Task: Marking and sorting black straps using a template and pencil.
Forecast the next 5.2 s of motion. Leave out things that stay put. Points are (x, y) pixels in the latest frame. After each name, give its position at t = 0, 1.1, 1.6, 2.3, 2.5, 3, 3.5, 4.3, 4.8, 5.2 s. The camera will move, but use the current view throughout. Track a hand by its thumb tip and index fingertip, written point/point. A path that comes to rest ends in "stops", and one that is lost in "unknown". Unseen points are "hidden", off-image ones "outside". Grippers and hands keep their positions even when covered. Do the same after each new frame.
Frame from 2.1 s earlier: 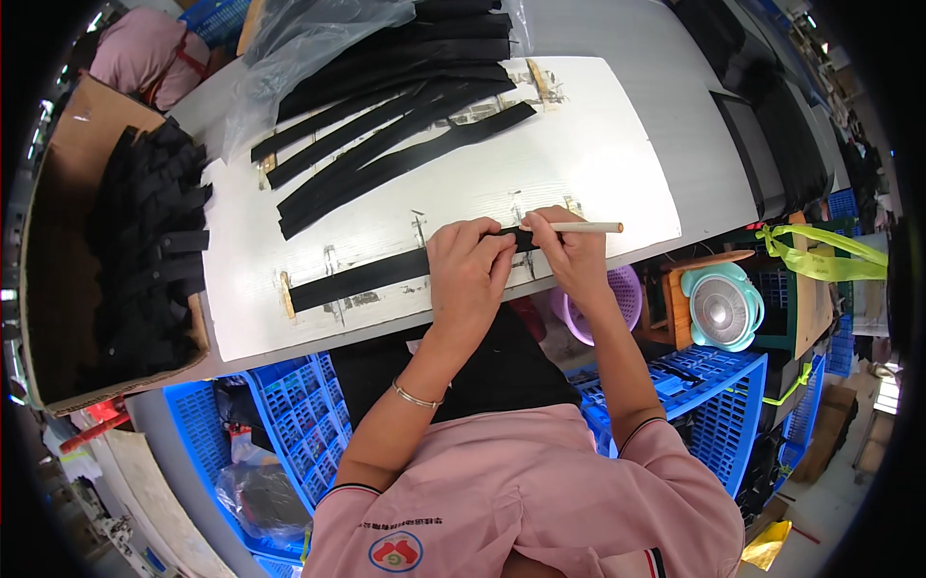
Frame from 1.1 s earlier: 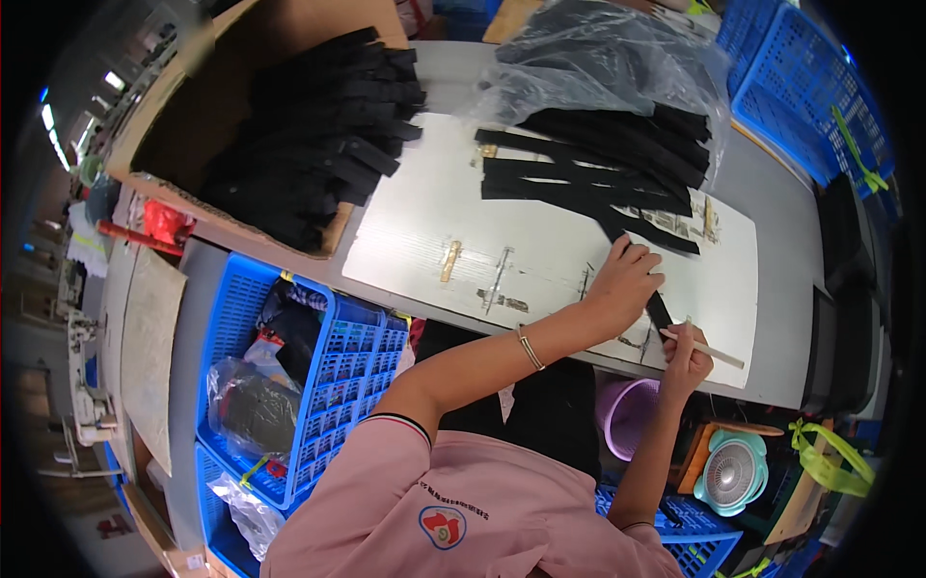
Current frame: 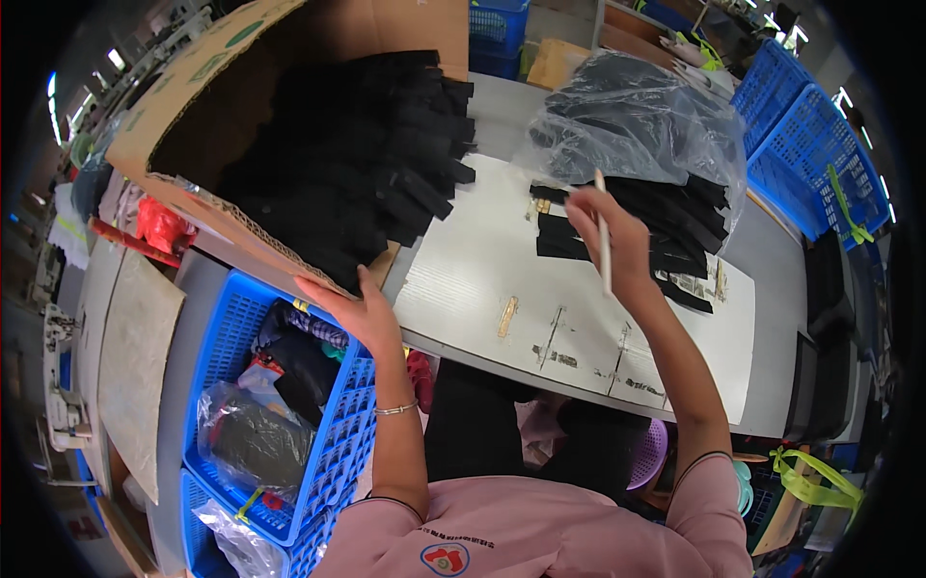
white marking pencil: (603, 234) (467, 49) (484, 80) (510, 168) (585, 266) (618, 264) (469, 231) (422, 204) (371, 195) (365, 174)
large open cardboard box: (282, 137) (278, 147) (290, 138) (319, 115) (305, 125) (292, 134) stops
large stack of black straps: (359, 159) (355, 159) (368, 166) (376, 166) (364, 176) (368, 170) (368, 170) (361, 162) stops
left hand: (363, 270)/(298, 275) (341, 307)/(319, 290) (372, 321)/(339, 301) (359, 312)/(306, 300) (355, 311)/(304, 301) (415, 353)/(361, 333) (460, 277)/(398, 248) (317, 226)/(278, 252) (320, 228)/(284, 261) (319, 200)/(299, 228)
right hand: (570, 212)/(576, 197) (445, 42)/(464, 52) (461, 70)/(476, 80) (493, 168)/(502, 141) (562, 271)/(574, 236) (602, 262)/(620, 235) (449, 266)/(453, 207) (422, 211)/(410, 169) (344, 212)/(362, 170) (338, 192)/(364, 163)

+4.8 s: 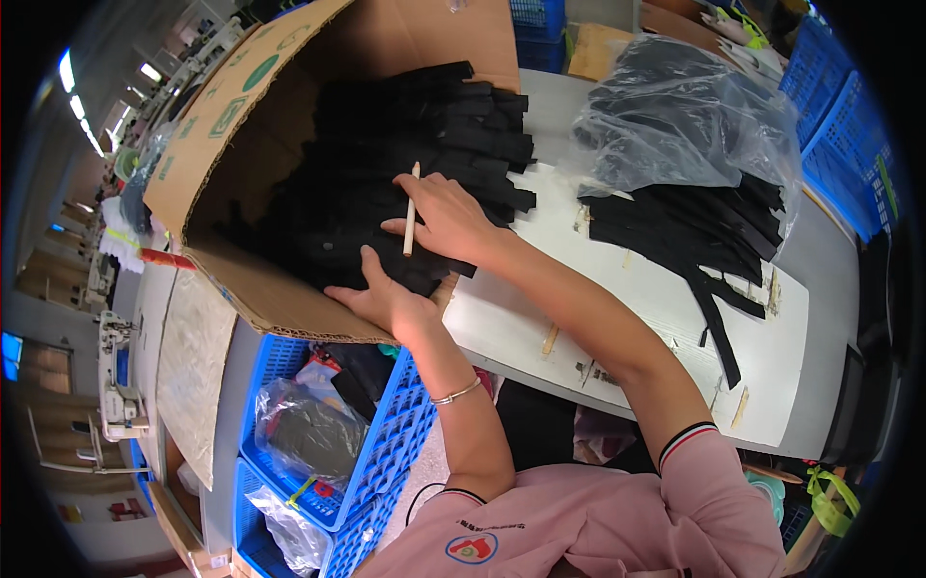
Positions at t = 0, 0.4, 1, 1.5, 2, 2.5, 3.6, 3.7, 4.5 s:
white marking pencil: (412, 210) (405, 188) (407, 194) (397, 185) (378, 187) (385, 191) (488, 226) (495, 230) (576, 301)
large stack of black straps: (398, 181) (393, 178) (396, 181) (397, 179) (394, 176) (394, 180) (412, 207) (411, 207) (447, 215)
left hand: (362, 248)/(332, 277) (361, 218)/(346, 242) (358, 234)/(339, 277) (360, 226)/(359, 257) (341, 222)/(359, 233) (357, 231)/(379, 254) (468, 262)/(449, 252) (479, 267)/(457, 256) (468, 276)/(422, 302)
right hand: (386, 229)/(401, 184) (379, 210)/(405, 175) (379, 215)/(412, 190) (369, 202)/(409, 185) (349, 212)/(390, 186) (352, 223)/(392, 186) (446, 259)/(455, 201) (454, 263)/(462, 205) (547, 305)/(572, 257)

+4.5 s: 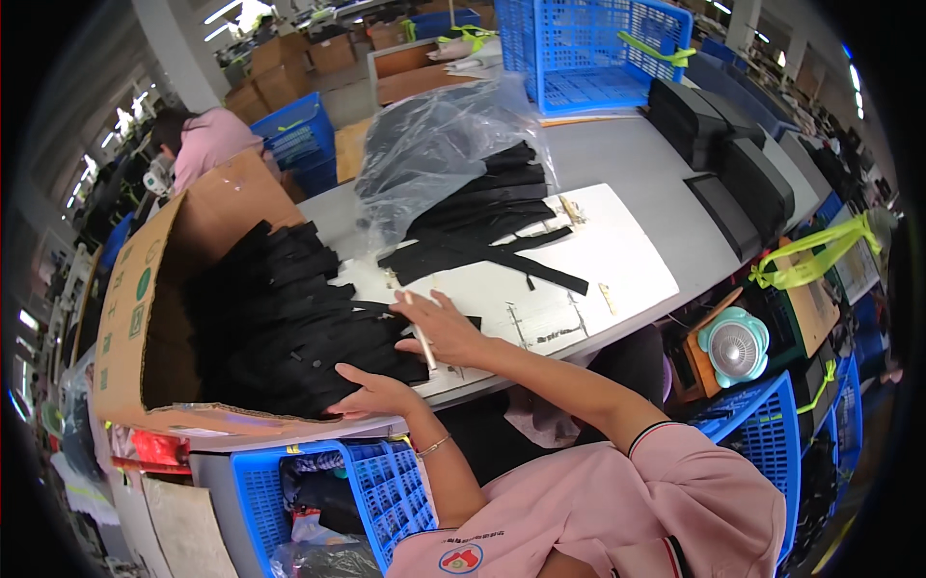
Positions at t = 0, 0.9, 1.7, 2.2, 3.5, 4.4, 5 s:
white marking pencil: (418, 332) (458, 231) (472, 287) (484, 343) (584, 312) (630, 317) (616, 334)
black strap: (506, 259) (474, 211) (469, 255) (476, 244) stops
black strap: hidden (380, 330) (380, 330) (393, 313) (479, 315) (516, 334) (512, 334)
small bunch of loose black straps: (470, 243) (476, 194) (469, 208) stops
left hand: (339, 366)/(326, 407) (333, 377)/(317, 401) (340, 383)/(326, 416) (402, 396)/(357, 407) (402, 346)/(383, 324) (478, 385)/(456, 355) (473, 386)/(446, 356)
right hand: (400, 349)/(396, 307) (448, 237)/(447, 212) (462, 294)/(460, 262) (468, 348)/(463, 320) (571, 312)/(564, 298) (610, 311)/(608, 292) (601, 329)/(603, 313)

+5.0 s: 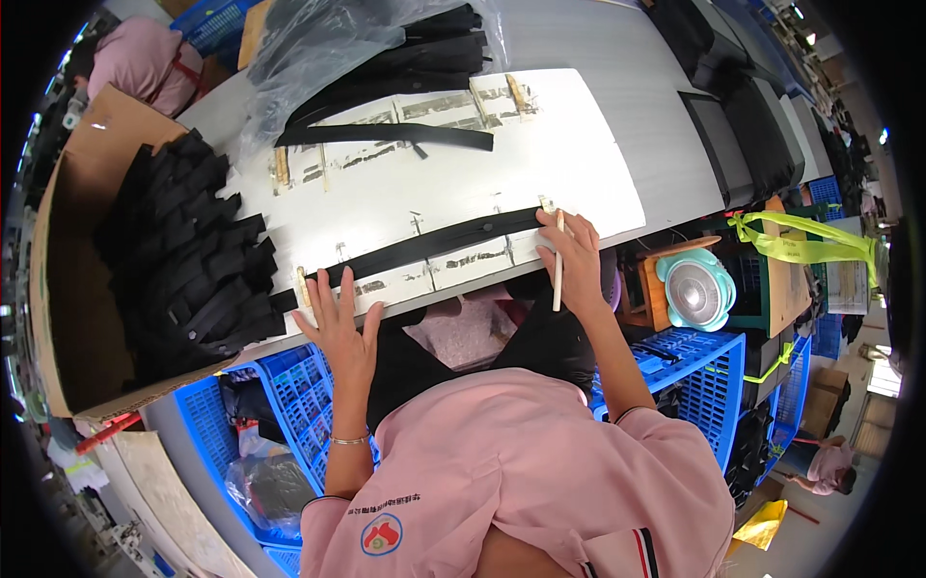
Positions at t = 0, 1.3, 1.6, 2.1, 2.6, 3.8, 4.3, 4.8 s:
white marking pencil: (558, 260) (393, 239) (410, 236) (465, 266) (461, 279) (502, 276) (502, 293) (494, 294)
right hand: (540, 250)/(544, 232) (360, 251)/(364, 252) (381, 247)/(378, 240) (439, 275)/(437, 256) (543, 261)/(541, 235) (516, 273)/(516, 256) (525, 275)/(514, 264) (514, 284)/(506, 271)

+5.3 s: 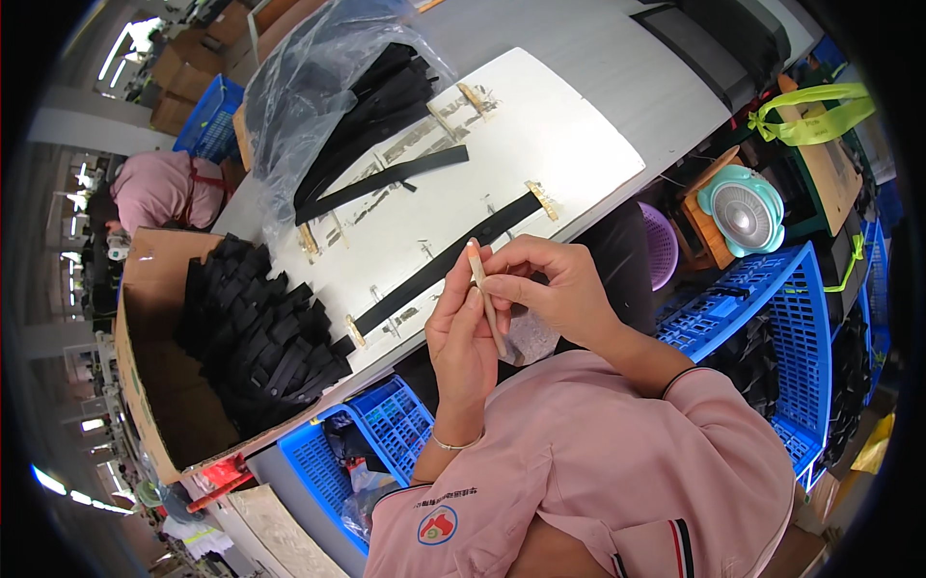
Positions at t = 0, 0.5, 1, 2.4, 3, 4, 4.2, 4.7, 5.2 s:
left hand: (470, 289)/(465, 242) (484, 298)/(480, 251) (487, 294)/(474, 254) (489, 296)/(479, 255) (488, 299)/(477, 262) (491, 301)/(478, 272) stops
right hand: (494, 283)/(488, 280) (497, 280)/(499, 286) (506, 281)/(507, 282) (504, 280)/(506, 284) (499, 298)/(506, 302) (501, 290)/(495, 297) (500, 289)/(498, 300) stops

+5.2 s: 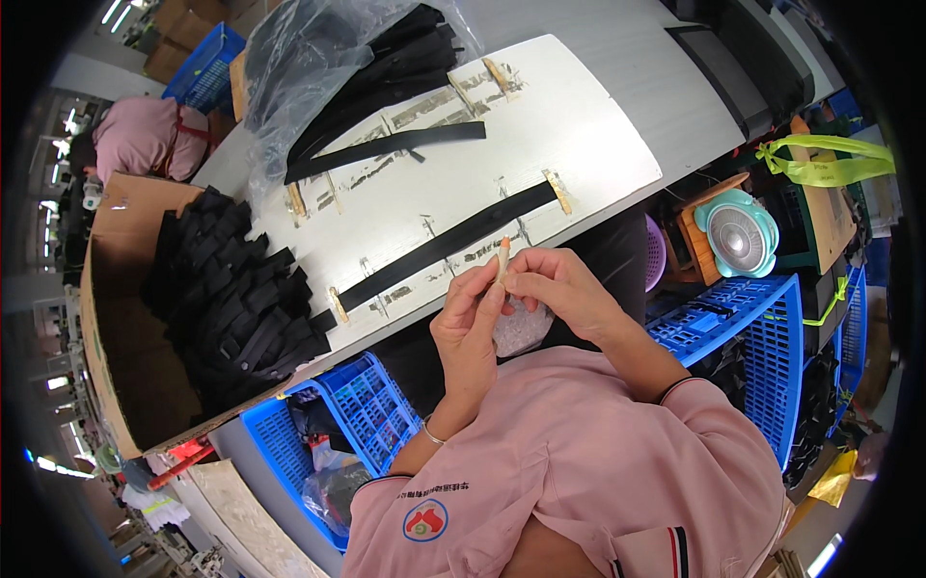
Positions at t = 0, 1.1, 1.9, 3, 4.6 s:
white marking pencil: (502, 270) (508, 279) (542, 282) (561, 279) (606, 279)
left hand: (497, 289)/(494, 261) (503, 284)/(505, 271) (538, 290)/(536, 273) (556, 275)/(559, 258) (606, 281)/(605, 259)
right hand: (506, 281)/(508, 295) (532, 279)/(523, 264) (562, 271)/(552, 269) (585, 255)/(580, 255) (660, 240)/(654, 240)

